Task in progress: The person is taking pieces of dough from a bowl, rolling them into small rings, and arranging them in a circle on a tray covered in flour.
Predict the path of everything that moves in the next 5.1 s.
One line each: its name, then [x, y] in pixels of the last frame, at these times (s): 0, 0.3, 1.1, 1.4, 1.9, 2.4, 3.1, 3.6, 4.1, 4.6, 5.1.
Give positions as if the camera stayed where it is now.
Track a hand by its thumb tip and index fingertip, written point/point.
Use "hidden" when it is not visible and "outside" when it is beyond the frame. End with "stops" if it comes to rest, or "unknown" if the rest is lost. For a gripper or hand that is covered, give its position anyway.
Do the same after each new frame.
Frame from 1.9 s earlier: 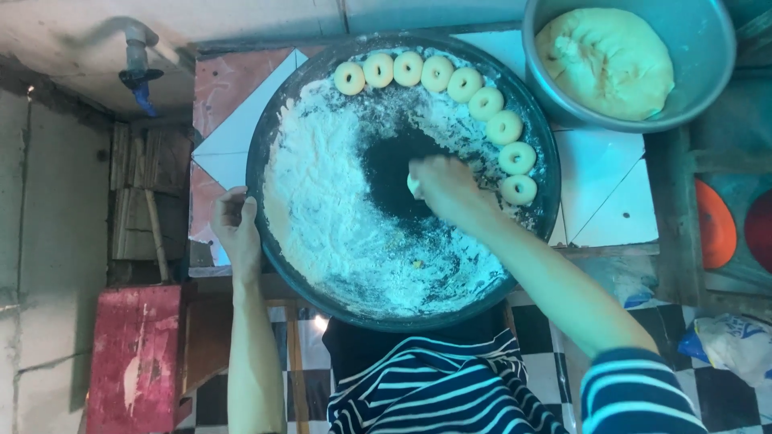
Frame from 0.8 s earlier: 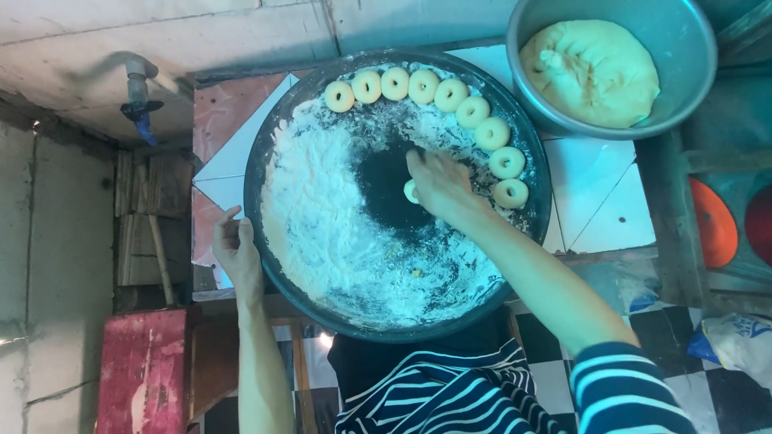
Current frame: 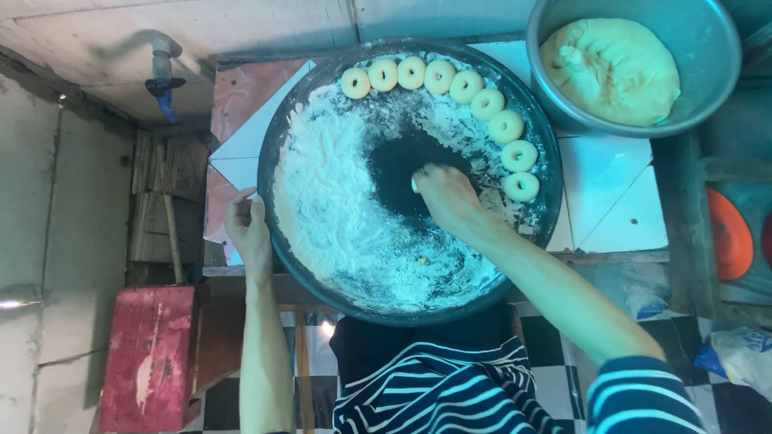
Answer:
small piece of dough: [417, 183] [408, 169] [425, 175] [423, 178] [420, 182] [398, 150] [413, 157] [420, 167] [410, 166] [423, 179] [420, 162]
right hand: [425, 198]/[420, 186] [406, 171]/[407, 137] [424, 179]/[431, 137] [404, 148]/[407, 142] [423, 192]/[421, 166] [399, 159]/[397, 146] [419, 142]/[420, 129] [429, 184]/[421, 172] [401, 155]/[410, 132] [437, 192]/[428, 180] [405, 158]/[428, 134]

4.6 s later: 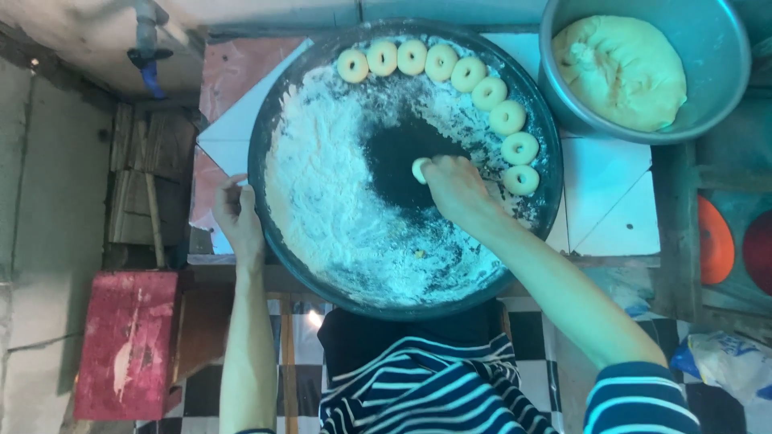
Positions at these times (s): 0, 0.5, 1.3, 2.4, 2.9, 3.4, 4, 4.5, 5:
small piece of dough: [421, 170] [419, 153] [423, 167] hidden [416, 176] [414, 172] [412, 166] [405, 143] [418, 158]
right hand: [435, 184]/[426, 172] [404, 148]/[428, 124] [420, 161]/[422, 116] [394, 129]/[393, 124] [422, 182]/[416, 174] [402, 113]/[393, 129] [409, 155]/[418, 154] [402, 166]/[406, 154] [414, 154]/[425, 120]

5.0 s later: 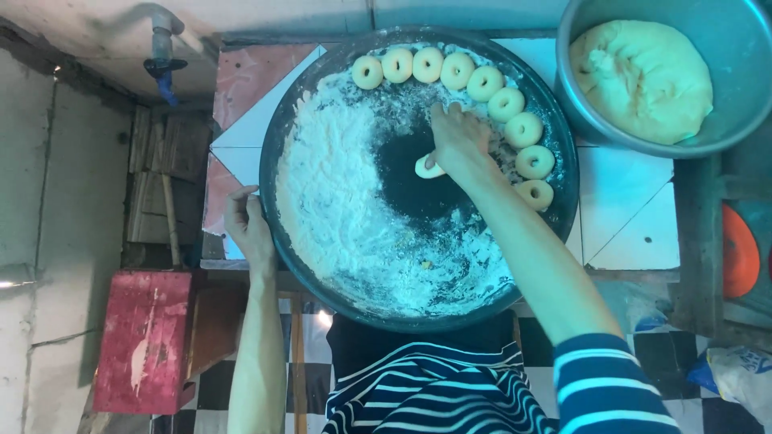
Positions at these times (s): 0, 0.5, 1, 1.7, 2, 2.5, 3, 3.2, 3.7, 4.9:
small piece of dough: [429, 166] [414, 155] [424, 168] [419, 154] [423, 177] [413, 155] [416, 166] [429, 182] hidden [410, 158]
right hand: [426, 162]/[437, 128] [417, 163]/[414, 154] [430, 165]/[420, 112] [420, 176]/[421, 152] [428, 194]/[431, 171] [414, 138]/[415, 133] [428, 185]/[425, 175] [428, 191]/[436, 165] [415, 149]/[414, 140] [416, 153]/[410, 148]

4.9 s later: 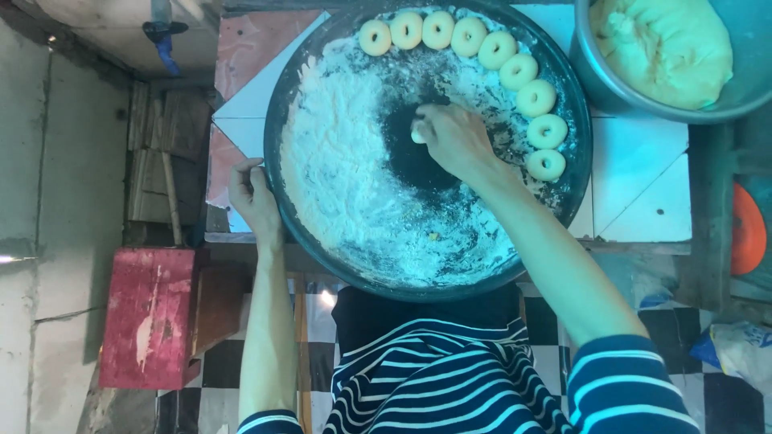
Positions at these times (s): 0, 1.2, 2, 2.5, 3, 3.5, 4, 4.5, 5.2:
small piece of dough: [419, 131] [423, 132] [422, 133] [432, 142] [428, 129] [427, 122] [444, 138] [442, 141] [419, 116]
right hand: [426, 125]/[419, 121] [415, 141]/[417, 126] [419, 140]/[424, 120] [433, 153]/[430, 146] [421, 135]/[429, 102] [428, 141]/[429, 127] [437, 140]/[461, 90] [445, 148]/[444, 134] [419, 107]/[425, 103]

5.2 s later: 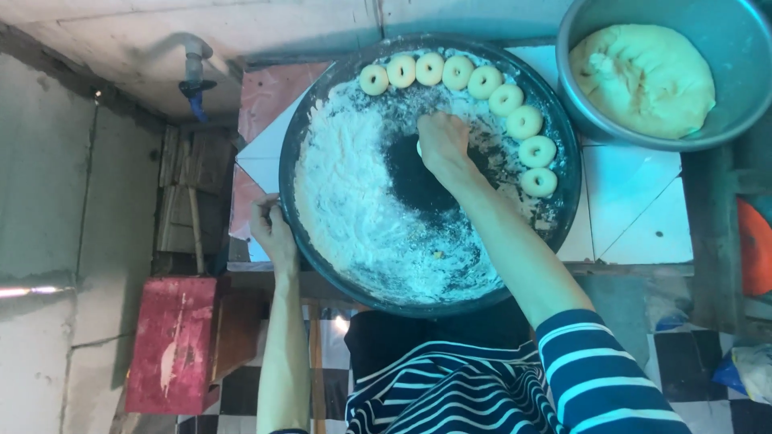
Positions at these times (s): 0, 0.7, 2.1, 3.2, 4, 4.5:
small piece of dough: [421, 148] [435, 184] [417, 159] hidden [426, 176] [423, 173]
right hand: [420, 141]/[426, 137] [437, 188]/[441, 187] [422, 155]/[423, 141] [409, 160]/[415, 147] [408, 172]/[421, 136] [434, 185]/[428, 178]

